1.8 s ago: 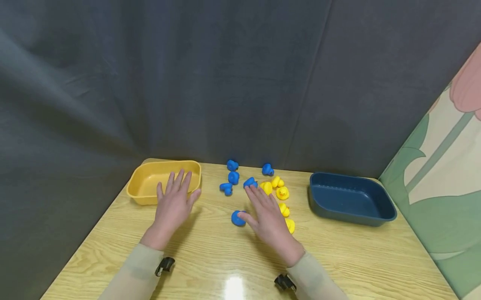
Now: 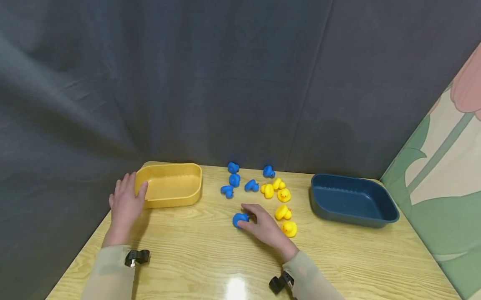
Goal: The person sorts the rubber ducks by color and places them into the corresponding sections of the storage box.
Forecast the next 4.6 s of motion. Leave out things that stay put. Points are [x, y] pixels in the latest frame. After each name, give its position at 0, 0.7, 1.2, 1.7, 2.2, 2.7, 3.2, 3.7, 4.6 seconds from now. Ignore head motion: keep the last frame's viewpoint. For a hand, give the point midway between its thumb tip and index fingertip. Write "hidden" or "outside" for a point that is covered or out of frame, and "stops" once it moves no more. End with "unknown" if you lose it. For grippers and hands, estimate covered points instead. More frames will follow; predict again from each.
yellow plastic tray: [166, 185] [165, 185] [170, 185] [174, 185] stops
blue rubber duck: [240, 220] [240, 220] [241, 221] [241, 219] [235, 201] [219, 186] [207, 187] [200, 190] [197, 187]
left hand: [146, 178] [136, 182] unknown
right hand: [245, 213] [245, 215] [245, 217] [246, 214] [241, 197] [225, 183] [213, 184] [207, 187] [211, 184]

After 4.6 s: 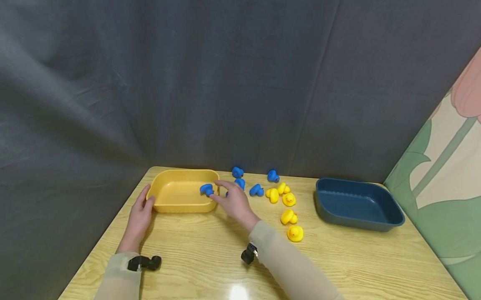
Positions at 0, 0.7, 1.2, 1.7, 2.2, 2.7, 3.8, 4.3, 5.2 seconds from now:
blue rubber duck: [228, 194] [228, 194] [228, 194] [233, 195] [233, 196] [233, 196] [222, 187] [212, 190] [210, 198]
right hand: [218, 188] [237, 185] [236, 191] [236, 194] [236, 196] [236, 196] [225, 187] [215, 190] [214, 195]

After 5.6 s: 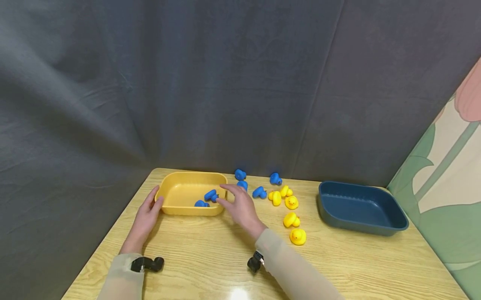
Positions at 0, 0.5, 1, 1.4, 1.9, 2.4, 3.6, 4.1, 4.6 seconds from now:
blue rubber duck: [276, 179] [276, 179] [276, 179] [276, 179] [276, 179] [275, 179] [275, 177] [268, 170] [254, 166]
right hand: [224, 192] [247, 178] [276, 168] [285, 169] [283, 173] [284, 176] [282, 177] [276, 170] [262, 166]

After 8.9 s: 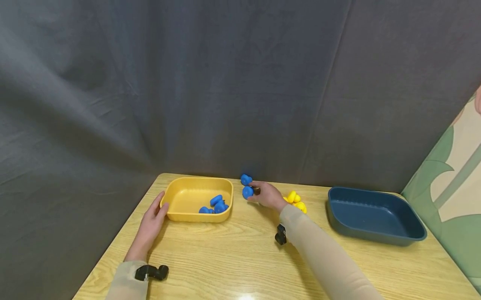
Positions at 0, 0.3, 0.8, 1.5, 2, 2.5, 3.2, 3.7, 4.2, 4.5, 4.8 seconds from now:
blue rubber duck: [248, 193] [248, 193] [248, 194] [245, 188] [233, 190] [222, 198] [216, 201] [213, 200] [213, 199] [212, 199] [204, 203]
right hand: [254, 191] [254, 192] [255, 193] [251, 188] [240, 189] [228, 197] [221, 201] [219, 201] [219, 200] [217, 199] [220, 193]

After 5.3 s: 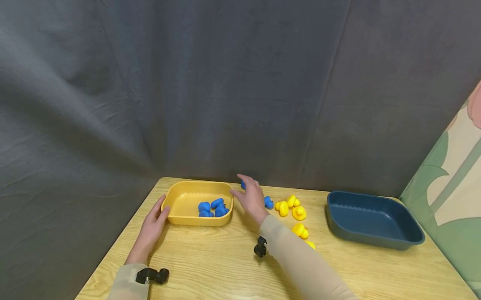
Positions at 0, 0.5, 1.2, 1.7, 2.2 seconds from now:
right hand: [239, 183] [249, 181] [249, 184] stops

